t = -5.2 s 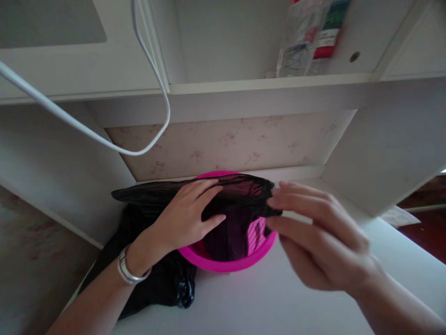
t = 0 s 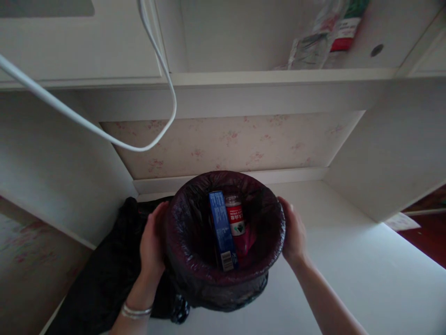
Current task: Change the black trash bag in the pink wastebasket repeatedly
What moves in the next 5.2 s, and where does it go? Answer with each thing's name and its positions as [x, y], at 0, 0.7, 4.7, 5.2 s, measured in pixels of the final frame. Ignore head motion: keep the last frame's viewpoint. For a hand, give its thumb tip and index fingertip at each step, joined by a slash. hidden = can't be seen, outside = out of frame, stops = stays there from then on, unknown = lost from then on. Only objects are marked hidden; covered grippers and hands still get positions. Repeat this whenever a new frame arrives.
right hand: [286, 211]/[275, 202] [271, 283]/[257, 252] [277, 255]/[268, 252] [290, 261]/[285, 248]

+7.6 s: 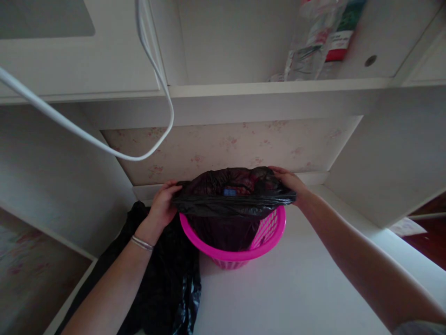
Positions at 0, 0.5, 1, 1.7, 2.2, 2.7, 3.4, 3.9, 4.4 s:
black trash bag with rubbish inside: [230, 207] [230, 207] [230, 204] [231, 204] [234, 206] [233, 204] [231, 207] [229, 205] [223, 214]
left hand: [183, 188]/[176, 183] [189, 176]/[184, 174] [181, 165]/[172, 165] [147, 165]/[138, 170] [170, 190]/[165, 178] [142, 188]/[131, 185] [184, 210]/[183, 187] [180, 194]/[180, 183] [213, 194]/[211, 182]
right hand: [268, 175]/[266, 167] [260, 165]/[258, 154] [261, 163]/[261, 146] [317, 164]/[312, 154] [313, 183]/[307, 166] [342, 159]/[344, 155] [281, 224]/[265, 189] [265, 213]/[252, 182] [220, 235]/[208, 190]

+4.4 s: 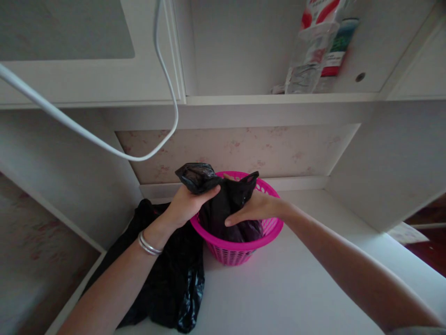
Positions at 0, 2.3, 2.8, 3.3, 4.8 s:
black trash bag with rubbish inside: [227, 208] hidden [233, 292] [233, 272] [238, 269]

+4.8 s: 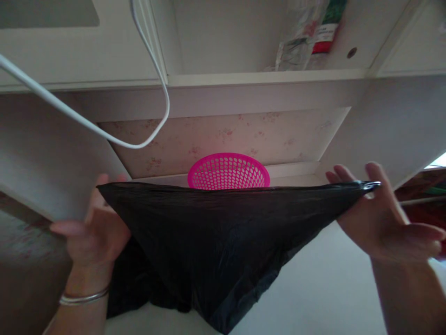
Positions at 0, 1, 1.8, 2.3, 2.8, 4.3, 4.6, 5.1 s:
black trash bag with rubbish inside: [229, 249] [228, 251] [237, 284] [237, 286] [235, 287] [241, 283] [240, 284] [241, 278]
left hand: [70, 212]/[112, 179] [153, 212]/[151, 203] [201, 217]/[208, 237] [223, 230]/[229, 240] [232, 238]/[238, 231] [247, 256]/[257, 268] [238, 251]/[245, 262] [247, 252]/[245, 262]
right hand: [424, 223]/[367, 168] [326, 206]/[318, 195] [284, 218]/[281, 238] [274, 244]/[250, 220] [255, 272]/[247, 255] [260, 214]/[255, 215] [260, 217]/[255, 222] [294, 222]/[260, 234]

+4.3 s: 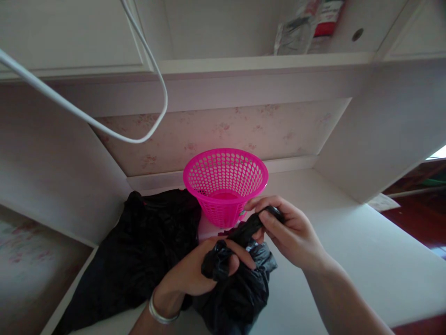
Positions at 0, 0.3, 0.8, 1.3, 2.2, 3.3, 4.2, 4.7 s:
black trash bag with rubbish inside: [238, 287] [236, 289] [238, 282] [236, 283] [245, 287] [243, 277] [245, 278] [245, 291]
left hand: [245, 258]/[255, 269] [235, 253]/[242, 263] [244, 253]/[243, 262] [241, 243]/[237, 250] [237, 258]/[258, 243] [238, 260]/[243, 249] [218, 289]/[228, 287] [254, 247]/[255, 247]
right hand: [258, 213]/[253, 213] [259, 216]/[253, 221] [295, 222]/[258, 235] [241, 269]/[241, 269] [250, 241]/[249, 244] [258, 222]/[250, 229] [272, 199]/[270, 211] [246, 285]/[238, 203]

